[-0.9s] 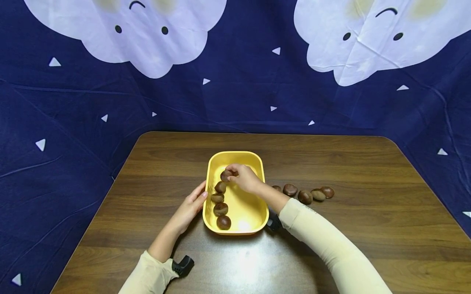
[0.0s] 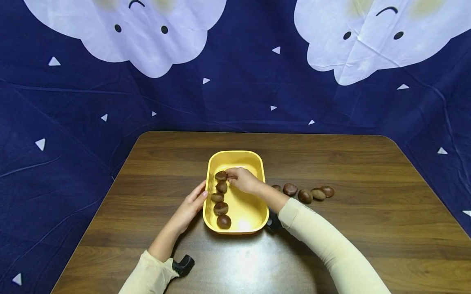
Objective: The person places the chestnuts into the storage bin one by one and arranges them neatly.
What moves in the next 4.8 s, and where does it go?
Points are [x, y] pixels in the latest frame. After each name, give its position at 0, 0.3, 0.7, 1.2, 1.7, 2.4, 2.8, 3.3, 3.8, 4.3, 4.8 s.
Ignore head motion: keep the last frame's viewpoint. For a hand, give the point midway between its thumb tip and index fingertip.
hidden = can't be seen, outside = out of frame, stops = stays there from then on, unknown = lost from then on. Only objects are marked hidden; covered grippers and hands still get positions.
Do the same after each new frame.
brown chestnut: [327, 191] [327, 191] [327, 191] [327, 191] [327, 191] [327, 191] [328, 190] [329, 189] [318, 179] [278, 182] [246, 196]
right hand: [225, 179] [227, 171] [229, 165] [251, 157] [294, 163] [327, 179] [328, 188] [330, 187] [318, 178] [278, 182] [245, 198]

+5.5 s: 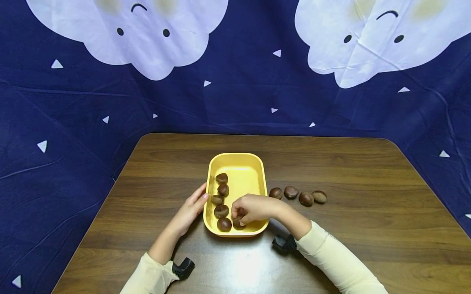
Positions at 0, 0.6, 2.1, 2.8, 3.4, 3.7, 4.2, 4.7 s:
light brown chestnut: [319, 197] [319, 197] [319, 197] [319, 197] [319, 194] [313, 190] [290, 186] [257, 186]
right hand: [240, 223] [234, 213] [305, 190] [318, 195] [319, 192] [313, 188] [290, 184] [255, 187]

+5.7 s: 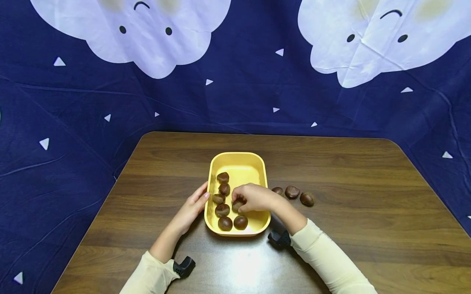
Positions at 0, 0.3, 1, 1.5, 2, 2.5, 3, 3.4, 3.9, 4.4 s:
brown chestnut: [307, 198] [307, 198] [307, 198] [307, 198] [307, 198] [307, 197] [308, 197] [304, 192] [286, 180] [256, 180]
right hand: [238, 207] [237, 209] [238, 188] [274, 181] [298, 189] [303, 195] [304, 196] [302, 190] [282, 180] [252, 181]

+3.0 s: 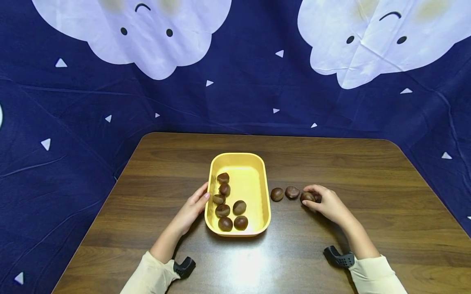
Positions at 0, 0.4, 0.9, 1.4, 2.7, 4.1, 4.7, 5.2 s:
brown chestnut: [308, 198] [304, 193] [286, 181] [256, 181] [238, 193] stops
right hand: [304, 197] [302, 191] [282, 180] [252, 182] [234, 195] [288, 181] [289, 193] [289, 186]

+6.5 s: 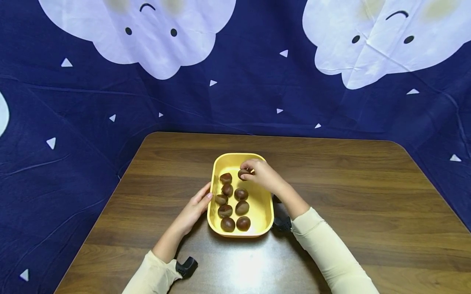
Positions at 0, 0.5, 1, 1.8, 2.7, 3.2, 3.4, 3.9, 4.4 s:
brown chestnut: [244, 174] [241, 182] stops
brown chestnut: [280, 195] [280, 195] [280, 195] [280, 195] [280, 195] [281, 190] [281, 184] [263, 167] [245, 171]
right hand: [241, 174] [239, 183] [239, 180] [262, 171] [276, 196] [278, 189] [278, 183] [260, 166] [240, 170]

